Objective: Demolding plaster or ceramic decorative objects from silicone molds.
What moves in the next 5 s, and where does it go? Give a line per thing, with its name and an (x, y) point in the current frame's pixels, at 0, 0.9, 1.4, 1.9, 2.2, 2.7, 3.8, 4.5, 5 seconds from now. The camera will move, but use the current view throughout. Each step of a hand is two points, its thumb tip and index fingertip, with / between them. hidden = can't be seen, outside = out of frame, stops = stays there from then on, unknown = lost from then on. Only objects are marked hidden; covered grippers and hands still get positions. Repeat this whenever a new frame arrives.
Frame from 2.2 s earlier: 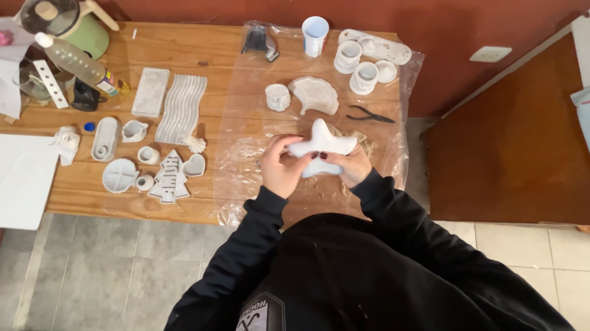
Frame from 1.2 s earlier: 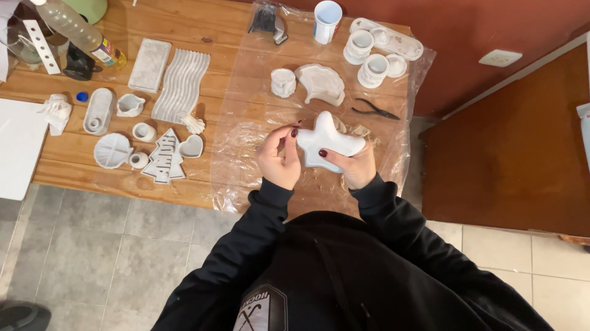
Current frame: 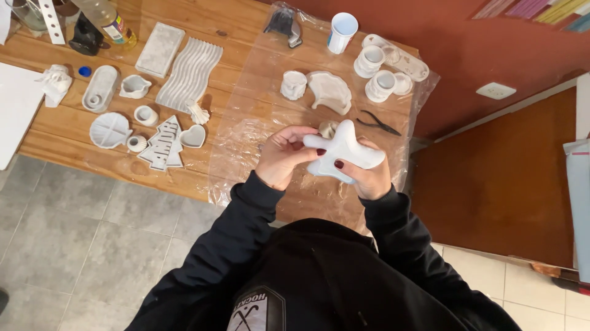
left hand: (316, 153)/(315, 132) (300, 132)/(305, 124) (299, 131)/(302, 127) (299, 126)/(301, 122) (291, 124)/(294, 119) (293, 126)/(296, 122) (302, 130)/(308, 119) (317, 136)/(306, 132) (308, 132)/(312, 130)
right hand: (340, 165)/(342, 147) (332, 164)/(339, 150) (336, 167)/(342, 148) (334, 162)/(343, 150) (336, 164)/(343, 149) (339, 164)/(348, 147) (341, 163)/(334, 147) (337, 165)/(336, 135) (340, 172)/(334, 134)

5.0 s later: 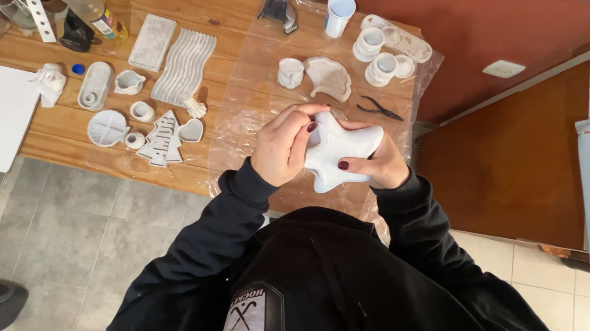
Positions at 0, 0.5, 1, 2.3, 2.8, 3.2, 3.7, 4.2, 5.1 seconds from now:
star-shaped silicone mold with plaster cast: (340, 151) (338, 150) (342, 146) (349, 145) (348, 144) (346, 142) (327, 141) (306, 146) (280, 135)
left hand: (307, 124)/(312, 122) (303, 119)/(311, 115) (307, 122)/(312, 115) (328, 166)/(325, 129) (311, 153)/(301, 153) (302, 153)/(301, 158) (297, 135)/(297, 144) (292, 145)/(293, 141) (255, 135)/(255, 145)
right hand: (342, 165)/(335, 126) (343, 167)/(336, 126) (343, 165)/(337, 124) (360, 150)/(354, 114) (359, 154)/(349, 115) (360, 157)/(354, 118) (338, 145)/(332, 127) (332, 153)/(333, 140) (318, 155)/(323, 151)

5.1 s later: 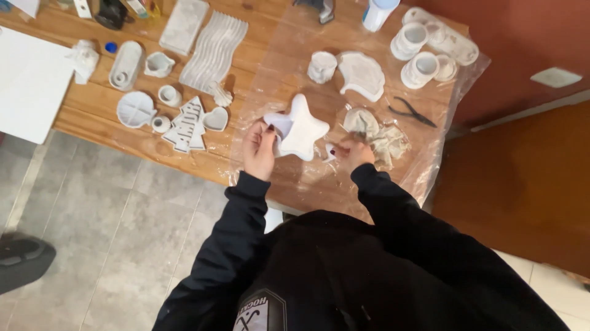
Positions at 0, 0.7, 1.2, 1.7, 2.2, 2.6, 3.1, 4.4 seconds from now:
star-shaped silicone mold with plaster cast: (297, 129) (327, 143) (325, 143) (322, 138) (313, 147) (310, 154) (303, 159) (317, 162)
left hand: (272, 127)/(272, 138) (317, 143)/(314, 132) (315, 122)/(310, 130) (310, 122)/(304, 131) (306, 130)/(303, 139) (304, 134)/(300, 143) (297, 142)/(292, 148) (304, 145)/(308, 132)
right hand: (334, 149)/(339, 145) (330, 147)/(331, 132) (331, 147)/(329, 132) (323, 145)/(330, 127) (315, 151)/(321, 133) (314, 150)/(315, 139) (320, 149)/(317, 143) (329, 138)/(327, 138)

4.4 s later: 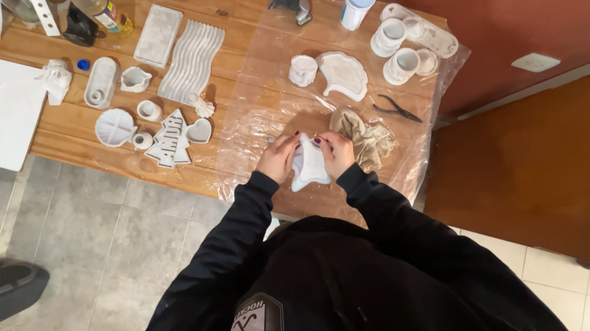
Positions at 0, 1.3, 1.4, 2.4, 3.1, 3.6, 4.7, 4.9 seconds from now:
left hand: (295, 147)/(298, 134) (287, 147)/(285, 152) (287, 148)/(285, 153) (291, 153)/(291, 150) (292, 158)/(293, 154) (293, 158)/(302, 155) (287, 157)/(293, 149) (284, 158)/(290, 152)
right hand: (320, 139)/(318, 138) (311, 144)/(314, 147) (311, 145)/(314, 148) (312, 146)/(310, 151) (314, 149)/(311, 152) (318, 150)/(313, 155) (322, 154)/(320, 156) (324, 145)/(320, 152)

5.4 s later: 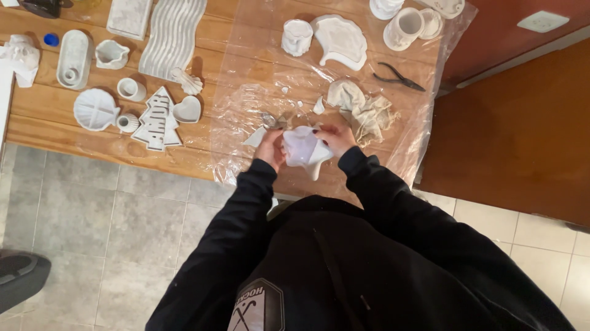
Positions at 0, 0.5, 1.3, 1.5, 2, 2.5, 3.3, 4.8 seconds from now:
star-shaped silicone mold with plaster cast: (305, 150) (309, 154) (309, 152) (309, 153) (308, 154) (310, 154) (321, 127) (317, 136)
left hand: (282, 132)/(283, 127) (296, 130)/(294, 129) (294, 131)/(294, 131) (294, 135)/(296, 133) (295, 139)/(303, 139) (290, 140)/(295, 137) (299, 123)/(296, 125) (294, 126)/(289, 130)
right hand: (318, 131)/(317, 128) (310, 134)/(309, 129) (313, 130)/(311, 128) (313, 129)/(309, 130) (313, 132)/(306, 131) (324, 138)/(318, 137) (344, 118)/(322, 116) (318, 129)/(314, 125)

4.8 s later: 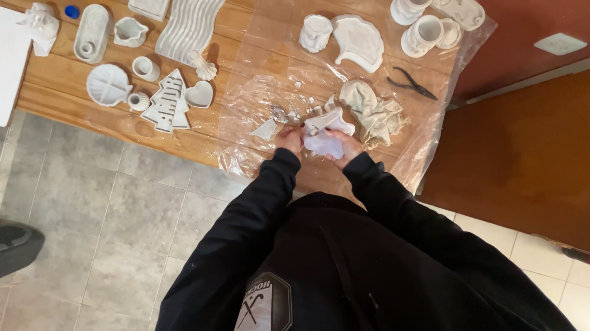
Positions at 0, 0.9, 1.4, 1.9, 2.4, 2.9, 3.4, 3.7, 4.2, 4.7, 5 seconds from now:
star-shaped silicone mold with plaster cast: (326, 138) (315, 145) (301, 147) (309, 148) (312, 143) (311, 144) (312, 145) (309, 146) (308, 140) (295, 131) (303, 139)
left hand: (304, 127)/(299, 130) (298, 127)/(294, 126) (286, 128)/(284, 130) (303, 125)/(303, 122) (303, 123)/(300, 123) (297, 125)/(301, 122) (299, 129)/(302, 123) (302, 127)/(308, 120) (294, 129)/(298, 120) (275, 127)/(285, 109) (277, 133)/(291, 121)
right hand: (329, 131)/(325, 127) (327, 134)/(324, 122) (338, 112)/(335, 110) (315, 137)/(313, 121) (320, 133)/(316, 123) (320, 129)/(314, 120) (321, 126)/(318, 118) (320, 128)/(318, 119) (334, 106)/(326, 105) (330, 110)/(332, 103) (312, 132)/(310, 117)

